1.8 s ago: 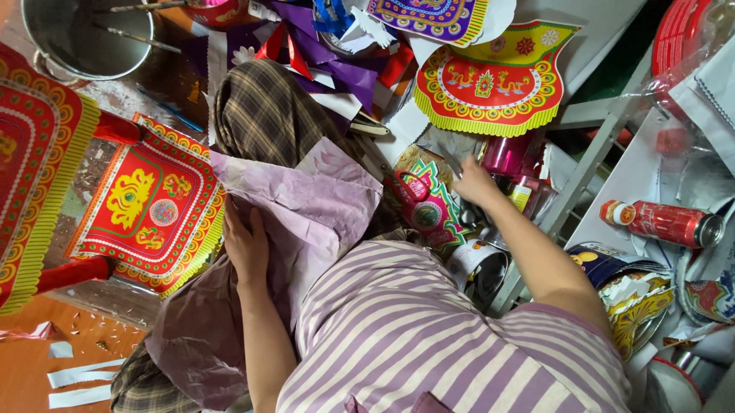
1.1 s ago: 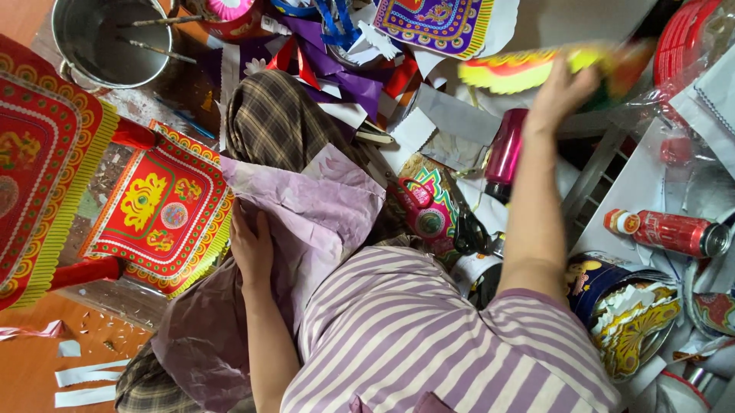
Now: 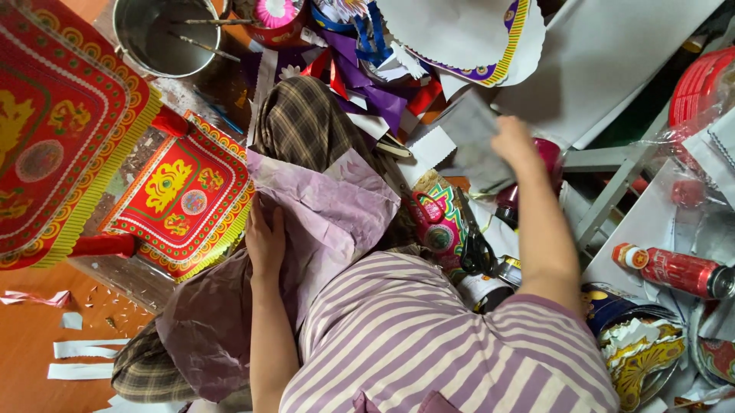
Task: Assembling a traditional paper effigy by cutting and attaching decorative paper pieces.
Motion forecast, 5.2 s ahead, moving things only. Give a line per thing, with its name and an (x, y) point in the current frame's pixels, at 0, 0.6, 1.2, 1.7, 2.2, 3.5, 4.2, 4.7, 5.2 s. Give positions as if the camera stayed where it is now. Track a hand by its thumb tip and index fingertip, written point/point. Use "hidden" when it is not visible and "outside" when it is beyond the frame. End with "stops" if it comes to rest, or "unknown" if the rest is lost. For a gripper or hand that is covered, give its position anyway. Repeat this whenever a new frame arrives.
stack of folded grey paper: (475, 138) (241, 236) (161, 299) (146, 313) (114, 335) (132, 328) (154, 308) (195, 274) (190, 257)
left hand: (282, 209)/(256, 192) (280, 223)/(264, 188) (236, 227)/(247, 215) (256, 220)/(252, 216) (240, 220)/(238, 218) (246, 228)/(238, 227) (247, 228)/(240, 226) (260, 223)/(252, 222) (259, 219)/(247, 222)
right hand: (494, 142)/(496, 136) (329, 176)/(323, 154) (254, 243)/(244, 217) (272, 242)/(245, 225) (252, 260)/(257, 246) (250, 242)/(244, 222) (252, 233)/(248, 219) (265, 216)/(256, 210) (261, 215)/(252, 208)

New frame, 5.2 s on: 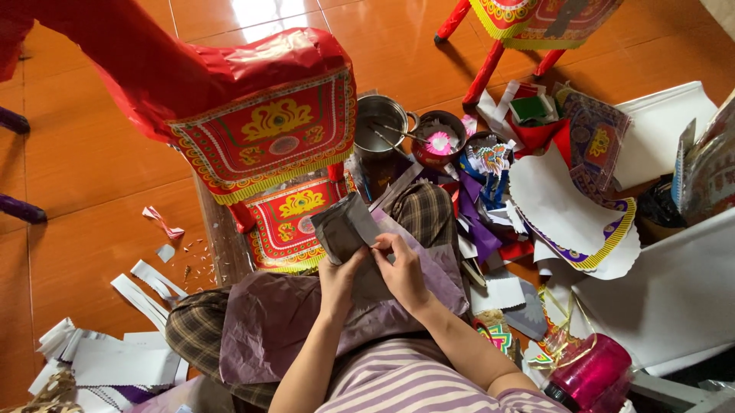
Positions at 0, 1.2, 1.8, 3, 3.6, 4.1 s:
stack of folded grey paper: (350, 235) (314, 251) (358, 268) (525, 248) (609, 339) (609, 339)
grey patterned paper sheet: hidden hidden hidden hidden (296, 248) (314, 234)
left hand: (370, 251)/(361, 248) (330, 267)/(309, 244) (287, 301)/(296, 275) unknown
right hand: (372, 250)/(374, 240) (361, 267)/(346, 257) (406, 270)/(383, 254) (522, 258)/(530, 264) (647, 347)/(673, 334) (397, 235)/(388, 253)

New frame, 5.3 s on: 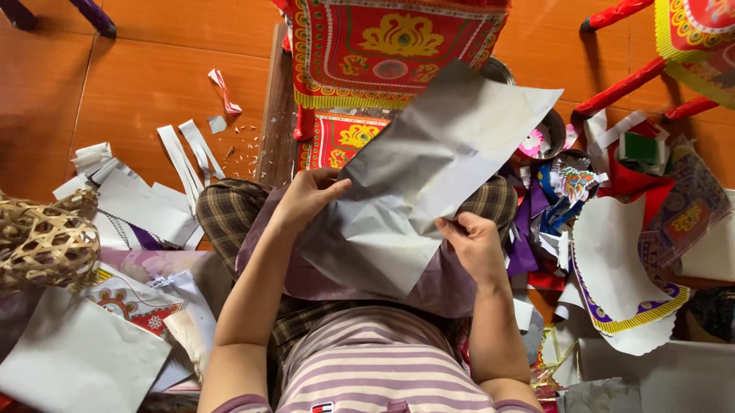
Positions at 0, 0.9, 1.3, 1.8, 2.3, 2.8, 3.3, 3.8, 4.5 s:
grey patterned paper sheet: (423, 181) (436, 158) (386, 231) (426, 215) (434, 220) (442, 235) (437, 245) (437, 250) (450, 252)
left hand: (350, 183)/(346, 177) (351, 168)/(353, 165) (354, 162)/(357, 157) (379, 194)/(382, 162) (396, 216)/(417, 203) (408, 222)/(404, 196) (420, 238)/(422, 228) (430, 240)/(435, 225) (448, 247)/(443, 251)
right hand: (435, 223)/(441, 237) (481, 200)/(475, 195) (478, 205)/(459, 202) (500, 203)/(478, 202) (449, 214)/(474, 175) (498, 232)/(519, 215) (419, 217)/(424, 201) (431, 217)/(437, 214) (465, 193)/(462, 194)

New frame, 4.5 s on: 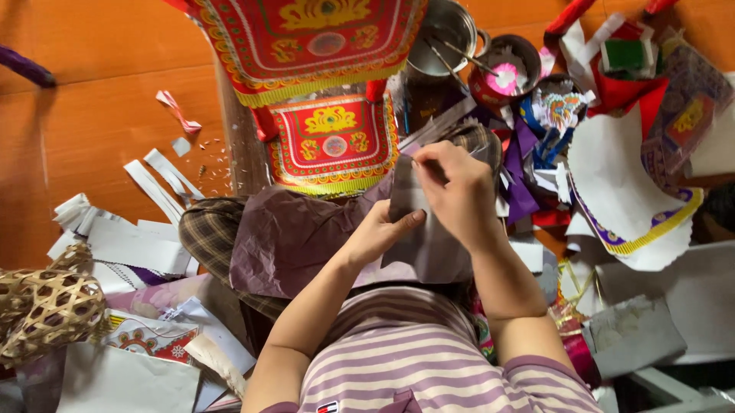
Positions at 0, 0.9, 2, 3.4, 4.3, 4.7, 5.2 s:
grey patterned paper sheet: (423, 224) (413, 220) (422, 223) (318, 129) (332, 135) stops
left hand: (423, 218)/(420, 223) (378, 219)/(380, 225) (387, 218)/(389, 222) (323, 147)/(324, 137) (322, 167)/(322, 170) (317, 176)/(315, 178) (313, 178)/(308, 179)
right hand: (418, 163)/(415, 165) (421, 195)/(439, 166) (443, 199)/(459, 172) (366, 132)/(361, 134) (375, 158)/(370, 154) (379, 153)/(379, 152) (378, 153)/(377, 149)

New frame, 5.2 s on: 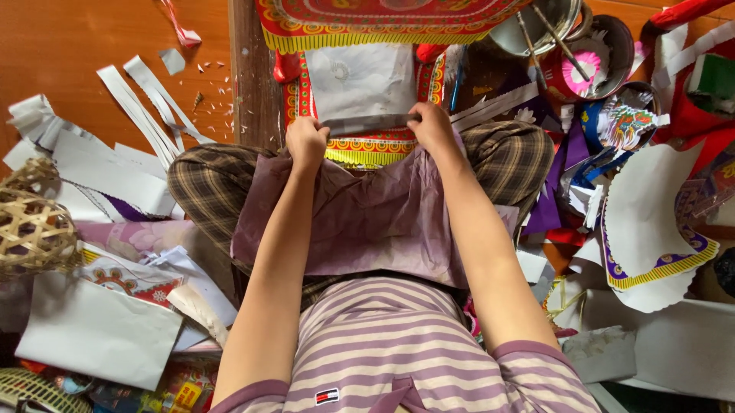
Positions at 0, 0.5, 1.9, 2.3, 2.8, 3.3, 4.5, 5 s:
grey patterned paper sheet: (362, 87) (364, 83) (367, 78) (373, 86) (365, 71) (375, 124) (516, 226) (502, 198)
red-handled scissors: hidden hidden hidden hidden hidden hidden (588, 354) (478, 326)
left hand: (328, 131)/(322, 130) (327, 126)/(317, 127) (352, 125)/(336, 116) (331, 138)/(323, 130) (348, 123)/(339, 129) (347, 151)/(343, 152) (455, 236)/(459, 219) (453, 236)/(444, 220)
right hand: (408, 123)/(408, 118) (409, 113)/(412, 110) (397, 140)/(394, 116) (403, 120)/(404, 118) (381, 106)/(385, 107) (449, 202)/(448, 204) (552, 346)/(560, 333) (466, 338)/(457, 327)

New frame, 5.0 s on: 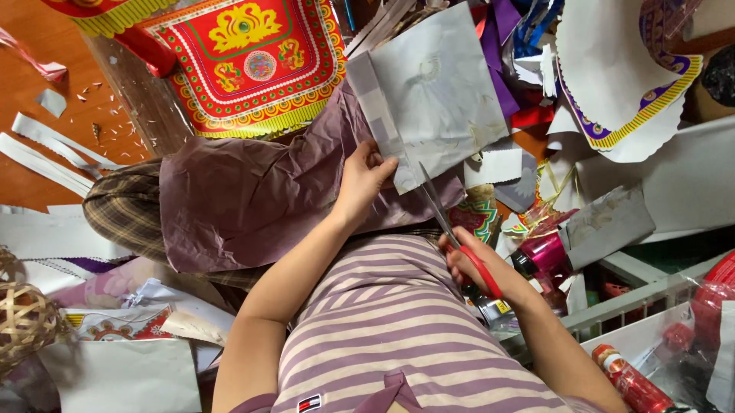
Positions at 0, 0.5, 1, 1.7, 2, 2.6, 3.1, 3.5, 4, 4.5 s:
grey patterned paper sheet: (427, 96) (421, 107) (421, 121) (421, 125) (425, 122) (420, 115) (416, 114) (535, 168) (511, 226) (511, 226)
narrow grey paper strip: hidden hidden hidden hidden hidden hidden (355, 159) (351, 151) (254, 156) (120, 230)
red-handled scissors: (455, 239) (440, 232) (431, 221) (418, 208) (408, 184) (393, 176) (485, 112) (604, 176) (360, 132) (233, 138)
left hand: (394, 160)/(383, 147) (393, 173)/(378, 153) (386, 143)/(384, 150) (385, 149)/(383, 158) (385, 157)/(383, 164) (367, 158)/(368, 163) (358, 159)/(358, 159) (347, 148)/(346, 149) (268, 155)/(264, 155) (163, 173)/(162, 174)
right hand: (447, 256)/(439, 249) (426, 240)/(426, 236) (417, 228)/(418, 225) (403, 208)/(404, 209) (395, 189)/(396, 190) (376, 186)/(384, 177) (471, 123)/(490, 103) (586, 200)/(605, 178) (344, 179)/(352, 124) (230, 180)/(217, 146)

